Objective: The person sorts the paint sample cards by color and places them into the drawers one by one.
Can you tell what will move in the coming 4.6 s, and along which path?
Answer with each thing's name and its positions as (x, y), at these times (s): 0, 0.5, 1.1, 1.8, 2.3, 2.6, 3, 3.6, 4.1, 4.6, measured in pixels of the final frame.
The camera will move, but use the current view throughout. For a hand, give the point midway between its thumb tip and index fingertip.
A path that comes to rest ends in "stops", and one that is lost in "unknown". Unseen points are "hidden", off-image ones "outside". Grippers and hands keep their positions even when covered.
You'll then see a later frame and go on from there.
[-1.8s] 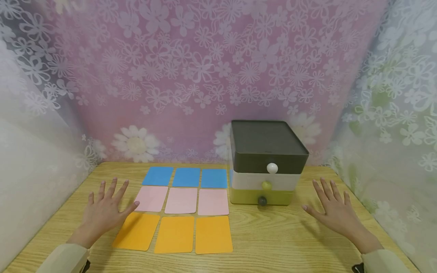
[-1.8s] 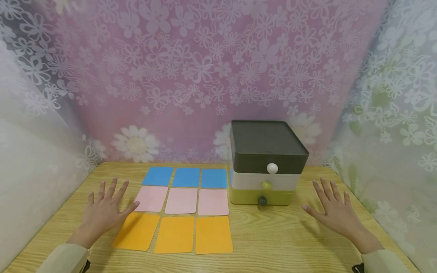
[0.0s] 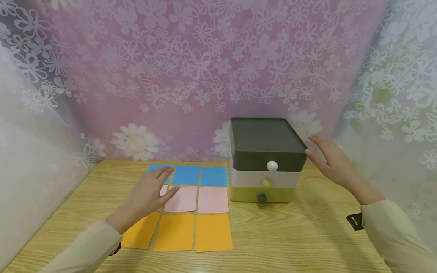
dark green drawer with white knob: (270, 161) (270, 161) (270, 161) (270, 161) (270, 161) (270, 161) (271, 164) (277, 181) stops
left hand: (182, 178) (215, 183) (251, 186) (279, 173) (279, 166) (280, 165) (281, 168) (287, 186) (286, 191) (242, 203)
right hand: (310, 145) (295, 139) (291, 141) stops

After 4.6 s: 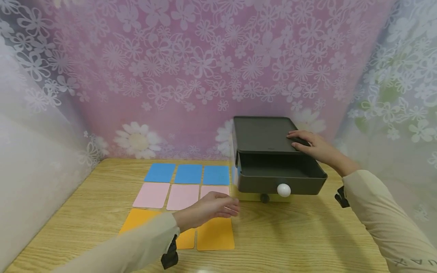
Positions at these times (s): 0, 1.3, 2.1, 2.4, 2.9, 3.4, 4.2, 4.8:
orange paint sample card: (216, 231) (216, 231) (211, 228) (213, 207) (245, 168) (273, 163) (275, 166) (270, 168)
left hand: (244, 202) (219, 228) (211, 219) (212, 199) (237, 162) (260, 160) (266, 163) (267, 157)

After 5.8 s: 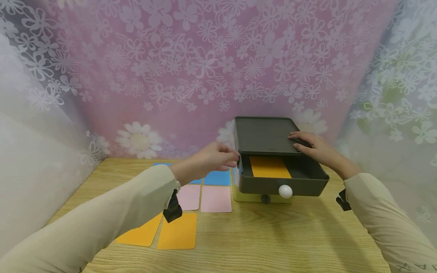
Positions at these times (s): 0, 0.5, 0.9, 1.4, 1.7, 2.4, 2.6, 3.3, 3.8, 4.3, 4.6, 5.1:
orange paint sample card: (178, 231) (178, 231) (178, 231) (178, 231) (178, 231) (177, 226) (178, 221) (226, 178) (267, 171) (277, 166) (275, 167) (273, 168)
left hand: (243, 156) (207, 192) (188, 217) (185, 225) (184, 223) (181, 218) (184, 212) (222, 169) (255, 162) (267, 161) (269, 162) (271, 161)

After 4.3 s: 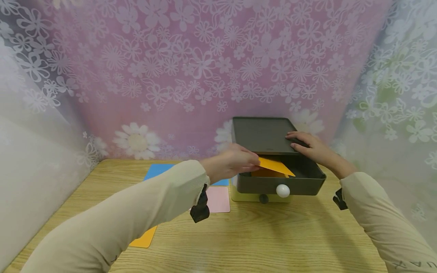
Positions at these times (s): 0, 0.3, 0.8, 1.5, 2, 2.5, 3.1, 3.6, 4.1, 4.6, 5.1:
orange paint sample card: (144, 239) (144, 239) (144, 239) (144, 239) (144, 239) (144, 239) (144, 239) (141, 228) (141, 230) (147, 219) (181, 186)
left hand: (264, 160) (266, 162) (268, 161) (257, 151) (207, 163) (171, 198) (150, 218) (148, 220) (145, 221) (151, 208) (183, 173)

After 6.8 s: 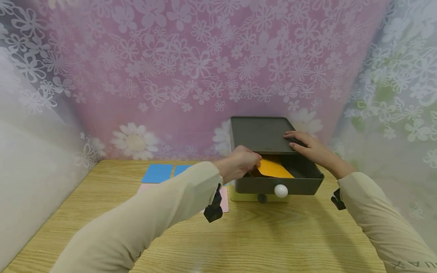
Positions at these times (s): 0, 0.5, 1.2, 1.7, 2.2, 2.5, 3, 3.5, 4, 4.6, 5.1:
dark green drawer with white knob: (279, 183) (279, 183) (279, 183) (279, 183) (279, 183) (279, 182) (278, 182) (273, 167) (270, 160) stops
left hand: (266, 162) (268, 161) (267, 158) (272, 165) (282, 194) (287, 193) (290, 190) (283, 173) (280, 168) (277, 188) (277, 185)

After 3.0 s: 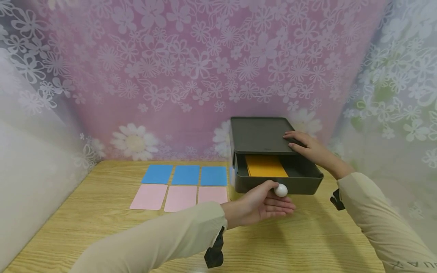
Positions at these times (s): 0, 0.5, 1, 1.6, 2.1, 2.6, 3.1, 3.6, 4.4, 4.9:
dark green drawer with white knob: (278, 182) (272, 167) (270, 161) stops
white drawer with lime knob: hidden (266, 180) (266, 180) (266, 180) (266, 179) (268, 191) (272, 202) stops
left hand: (290, 190) (283, 174) (279, 168) (276, 188) (277, 185) (280, 199) (285, 213) (271, 222) (215, 189) (217, 196)

